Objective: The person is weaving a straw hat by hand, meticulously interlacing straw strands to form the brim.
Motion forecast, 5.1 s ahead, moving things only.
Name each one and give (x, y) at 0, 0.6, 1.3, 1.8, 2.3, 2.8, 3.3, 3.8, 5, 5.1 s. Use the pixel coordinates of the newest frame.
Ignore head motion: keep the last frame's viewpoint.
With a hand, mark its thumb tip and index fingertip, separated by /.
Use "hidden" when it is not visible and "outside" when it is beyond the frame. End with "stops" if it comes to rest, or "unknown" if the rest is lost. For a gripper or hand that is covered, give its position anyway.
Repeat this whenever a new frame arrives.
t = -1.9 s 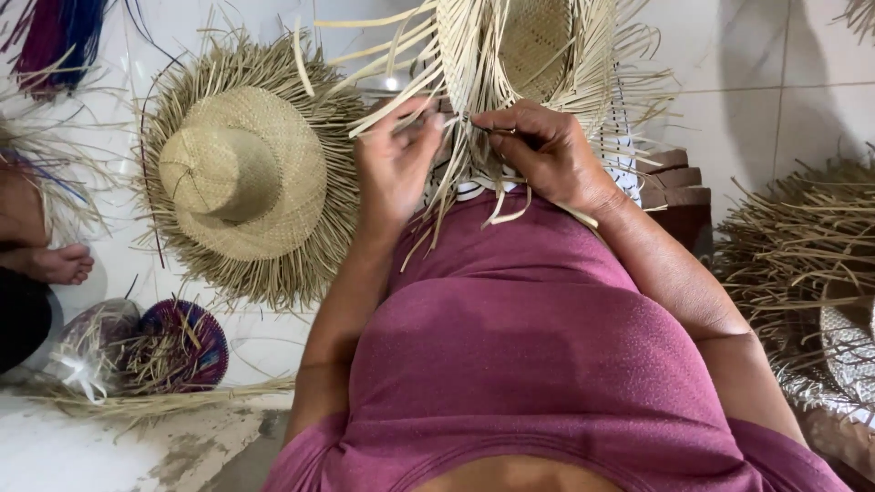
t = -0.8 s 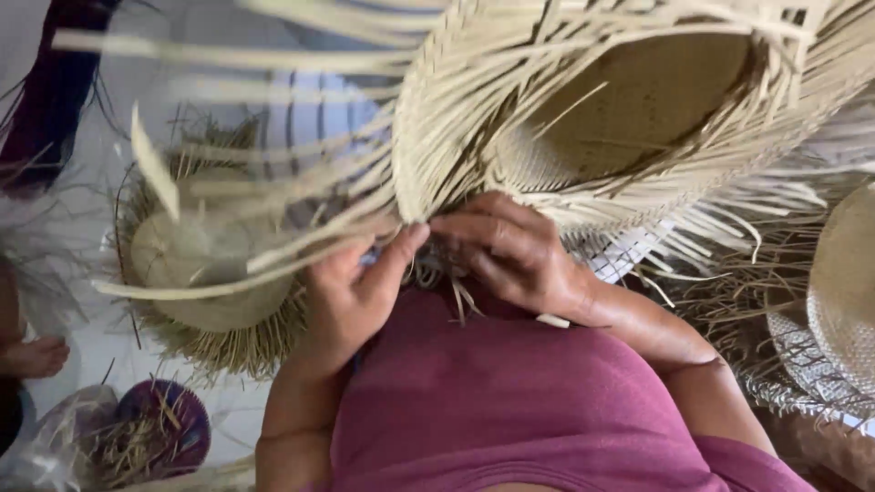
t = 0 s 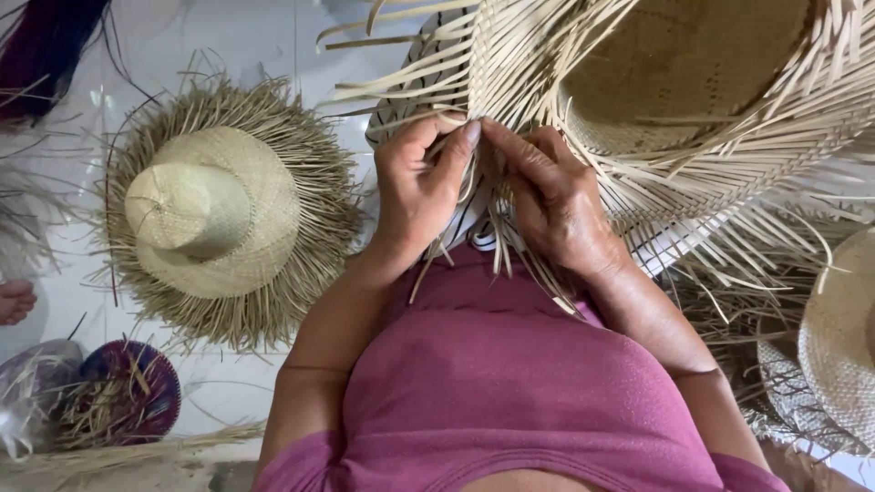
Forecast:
partly woven straw hat with loose strands: (670, 71) (666, 69) (671, 69) (681, 64) (680, 76) (683, 77) (676, 84) (659, 96) (660, 110) (662, 110)
left hand: (473, 129)/(479, 134) (436, 111)/(432, 94) (465, 127)/(456, 111) (464, 122)/(459, 110) (431, 114)/(447, 146) (458, 106)/(449, 125) (457, 118)/(451, 140) (466, 133)/(467, 125) (470, 132)/(469, 111) (471, 133)/(469, 111)
right hand: (517, 168)/(488, 129) (512, 178)/(479, 130) (513, 179)/(484, 133) (535, 188)/(505, 145) (542, 195)/(513, 154) (533, 197)/(503, 157) (662, 187)/(681, 155) (622, 174)/(619, 149) (505, 178)/(490, 152) (505, 177)/(492, 153)

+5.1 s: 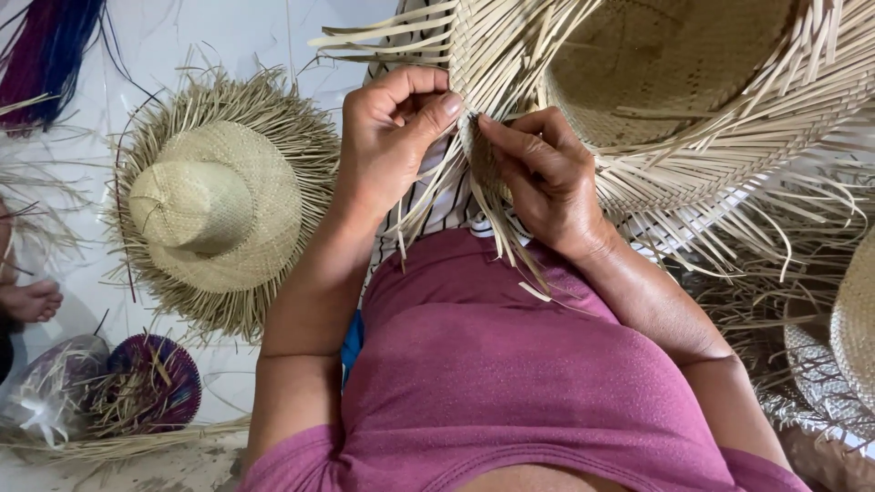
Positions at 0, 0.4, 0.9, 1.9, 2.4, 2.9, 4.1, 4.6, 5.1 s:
partly woven straw hat with loose strands: (663, 71) (670, 72) (676, 69) (676, 65) (677, 70) (682, 72) (691, 73) (686, 73) (680, 72)
left hand: (460, 109)/(456, 85) (461, 114)/(459, 88) (457, 121)/(458, 95) (458, 130)/(464, 99) (448, 126)/(461, 102) (444, 148)/(458, 121) (442, 159)/(447, 158) (452, 123)/(453, 114) (454, 127)/(451, 114)

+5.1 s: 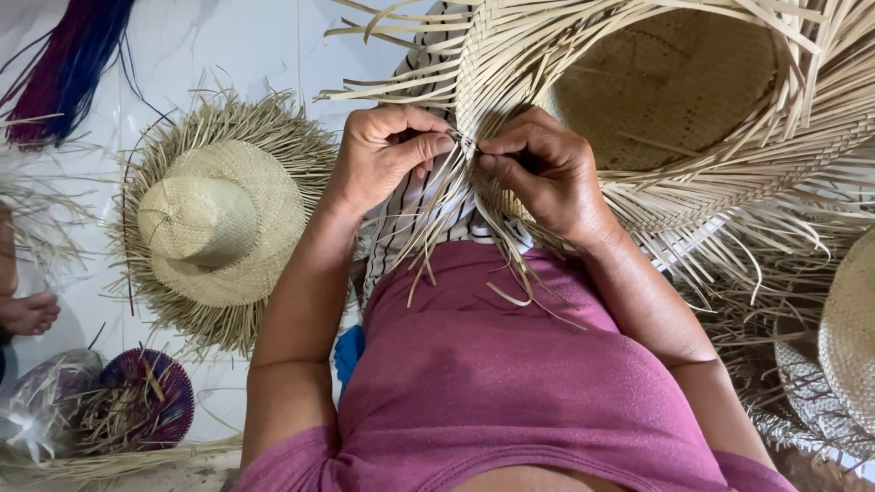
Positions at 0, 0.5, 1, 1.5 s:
left hand: (452, 140)/(449, 129) (441, 133)/(435, 124) (470, 153)/(461, 147) (454, 145)/(447, 136)
right hand: (483, 164)/(485, 151) (480, 160)/(476, 143) (485, 163)/(479, 147) (508, 184)/(479, 153)

